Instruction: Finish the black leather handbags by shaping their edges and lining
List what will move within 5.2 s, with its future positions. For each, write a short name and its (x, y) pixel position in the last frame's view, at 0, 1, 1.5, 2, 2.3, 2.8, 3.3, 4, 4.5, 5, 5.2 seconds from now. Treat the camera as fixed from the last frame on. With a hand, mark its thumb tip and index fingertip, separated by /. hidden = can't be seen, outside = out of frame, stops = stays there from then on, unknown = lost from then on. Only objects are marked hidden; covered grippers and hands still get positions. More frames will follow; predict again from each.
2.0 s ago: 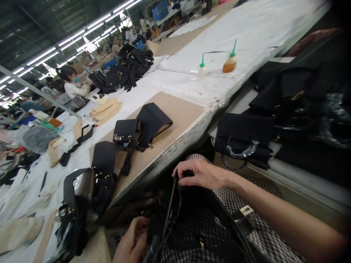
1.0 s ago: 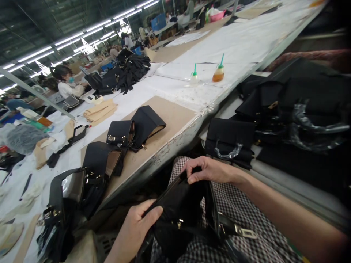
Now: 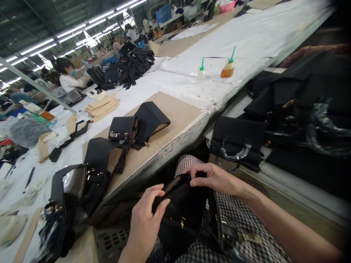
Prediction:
black leather handbag: (186, 218) (193, 215) (192, 219) (191, 220) (192, 223) (195, 215) (242, 242) (244, 231) (243, 232) (238, 231) (236, 228)
left hand: (165, 200)/(164, 198) (171, 195)/(162, 203) (184, 189)/(177, 194) (163, 205)/(153, 220) (188, 191)/(185, 182) (198, 189)/(200, 179) (187, 198)/(200, 204) (220, 198)/(227, 196) (220, 198)/(225, 197) (219, 197)/(217, 200) (216, 195)/(215, 197)
right hand: (191, 184)/(196, 184) (191, 176)/(197, 179) (187, 179)/(185, 176) (187, 181)/(187, 180) (186, 182)/(187, 179) (216, 238)/(231, 194) outside/(281, 230) (269, 226)/(267, 210) (267, 223)/(261, 220) (262, 215)/(271, 225) (260, 213)/(269, 212)

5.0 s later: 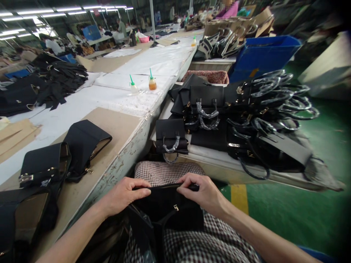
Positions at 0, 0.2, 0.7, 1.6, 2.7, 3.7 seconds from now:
left hand: (150, 192)/(153, 195) (149, 191)/(151, 193) (150, 193)/(152, 191) (149, 196)/(149, 195) (143, 191)/(144, 194) (144, 227)/(151, 221)
right hand: (180, 188)/(185, 192) (179, 187)/(183, 184) (178, 186)/(174, 179) (182, 193)/(179, 199) (145, 191)/(148, 192) (156, 185)/(142, 184)

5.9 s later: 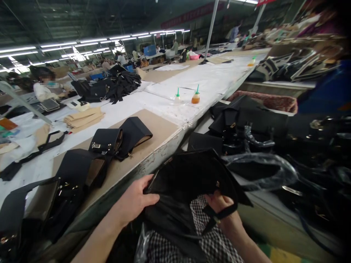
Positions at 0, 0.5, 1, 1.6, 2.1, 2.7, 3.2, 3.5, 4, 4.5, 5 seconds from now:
black leather handbag: (189, 190) (179, 209) (171, 205) (171, 207) (172, 210) (174, 211) (173, 206) (174, 209) (179, 205) (186, 211) (204, 217)
left hand: (163, 201)/(168, 179) (164, 206)/(174, 187) (157, 195)/(160, 188) (158, 193)/(160, 192) (162, 205)/(162, 198) (158, 197)/(160, 203) (178, 182)/(174, 188) (177, 187)/(170, 192) (185, 183)/(182, 185) (198, 193)/(204, 187) (186, 203)/(194, 195)
right hand: (217, 194)/(198, 194) (188, 180)/(184, 174) (176, 178)/(179, 178) (178, 177)/(182, 178) (181, 180)/(177, 175) (182, 181)/(178, 177) (181, 182)/(178, 175) (182, 184)/(180, 178) (192, 173)/(187, 168) (225, 215)/(221, 189) (233, 216)/(218, 203)

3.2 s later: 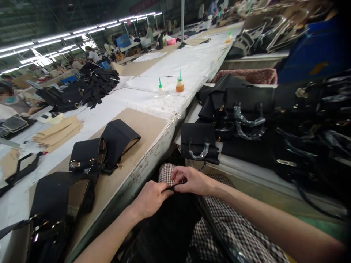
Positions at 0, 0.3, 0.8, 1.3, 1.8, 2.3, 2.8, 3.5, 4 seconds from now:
black leather handbag: (173, 223) (175, 227) (179, 220) (189, 226) (210, 232) (204, 223) (202, 224) (207, 227) (204, 229)
left hand: (174, 191)/(172, 198) (174, 197)/(167, 205) (182, 189)/(180, 190) (198, 199)/(204, 189) (186, 221)/(194, 203) (189, 201)/(194, 196) (188, 199)/(185, 202) (189, 199)/(187, 204) (189, 202)/(187, 208)
right hand: (178, 190)/(173, 182) (179, 192)/(176, 185) (188, 177)/(182, 171) (233, 221)/(223, 190) (242, 220)/(222, 207) (213, 205)/(208, 206) (213, 203)/(207, 206) (220, 205)/(220, 213) (210, 207)/(211, 217)

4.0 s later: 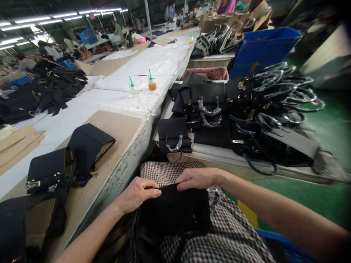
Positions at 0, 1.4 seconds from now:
black leather handbag: (174, 212) (166, 220)
left hand: (161, 192)/(160, 198) (141, 195)/(138, 205)
right hand: (179, 192)/(181, 200) (146, 197)/(154, 200)

